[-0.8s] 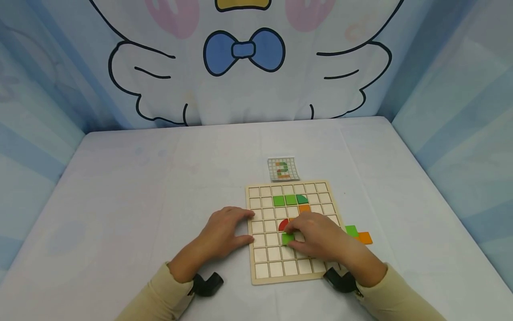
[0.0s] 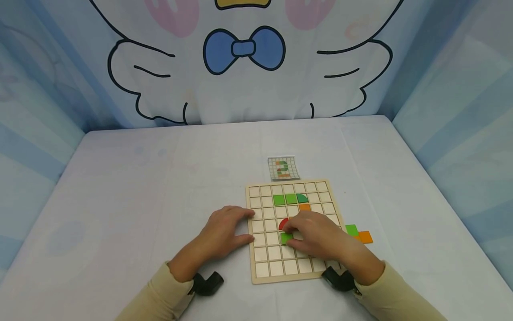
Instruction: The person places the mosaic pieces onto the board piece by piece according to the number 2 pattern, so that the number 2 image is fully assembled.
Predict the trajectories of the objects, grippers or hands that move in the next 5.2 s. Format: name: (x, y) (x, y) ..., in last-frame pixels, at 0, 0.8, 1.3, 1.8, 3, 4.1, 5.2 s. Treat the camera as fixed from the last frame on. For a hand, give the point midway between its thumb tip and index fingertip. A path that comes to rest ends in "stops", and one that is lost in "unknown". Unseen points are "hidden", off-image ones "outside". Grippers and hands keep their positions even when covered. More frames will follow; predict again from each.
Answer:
light green square tile: (352, 230) (352, 230) (352, 230) (352, 230) (352, 230) (352, 230) (349, 220)
right hand: (288, 237) (286, 235) (287, 235) (288, 230) (345, 220) stops

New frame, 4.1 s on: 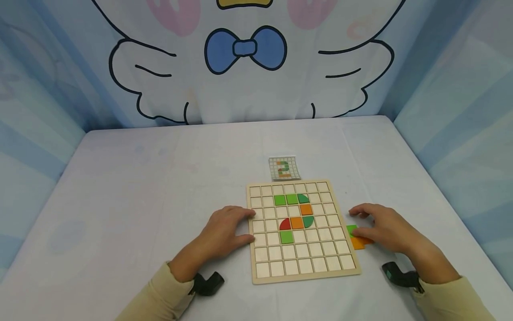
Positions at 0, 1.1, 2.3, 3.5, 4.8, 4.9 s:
light green square tile: (353, 229) (351, 220) (338, 220) (311, 231) (295, 245) (295, 246)
right hand: (350, 222) (347, 220) (337, 219) (309, 231) (294, 243) (294, 244)

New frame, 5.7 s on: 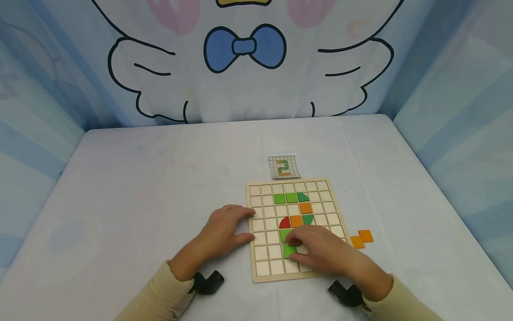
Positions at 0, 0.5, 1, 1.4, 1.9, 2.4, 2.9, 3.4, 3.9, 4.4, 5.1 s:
orange square tile: (358, 242) (358, 242) (358, 242) (358, 242) (358, 242) (358, 242) (358, 242) (358, 242) (356, 238) (354, 234) (350, 227)
right hand: (290, 249) (289, 250) (289, 250) (289, 251) (292, 248) (317, 234) (344, 229) (355, 237) (355, 236) (354, 232) (350, 226)

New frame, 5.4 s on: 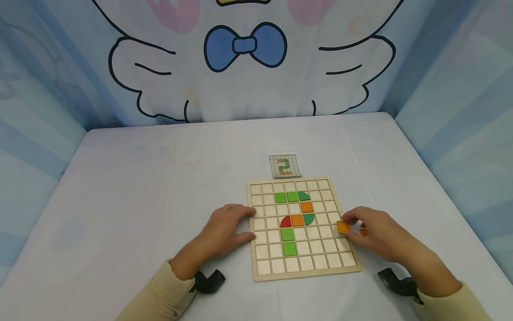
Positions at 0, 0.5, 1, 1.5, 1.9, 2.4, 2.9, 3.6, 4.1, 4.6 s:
orange square tile: (343, 227) (327, 229) (316, 234) (309, 239) (308, 240) (306, 246) stops
right hand: (343, 226) (327, 229) (317, 232) (311, 237) (310, 238) (310, 244) (308, 245) (305, 246) stops

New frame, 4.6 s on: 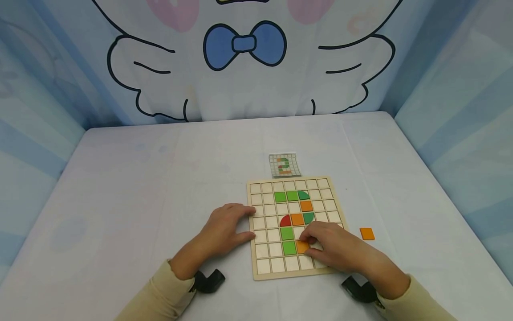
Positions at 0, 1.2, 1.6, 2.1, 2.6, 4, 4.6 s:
orange square tile: (367, 234) (367, 234) (367, 234) (367, 234) (367, 234) (360, 224) (342, 226)
right hand: (302, 246) (324, 228) (341, 226) (356, 228) (362, 228) (357, 223) (340, 225)

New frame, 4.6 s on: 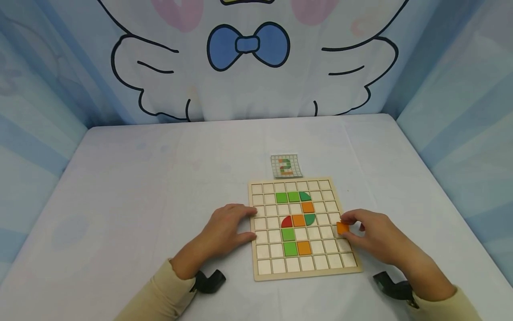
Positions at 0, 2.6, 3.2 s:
orange square tile: (343, 228) (318, 246) (318, 247)
right hand: (341, 227) (315, 244) (316, 245)

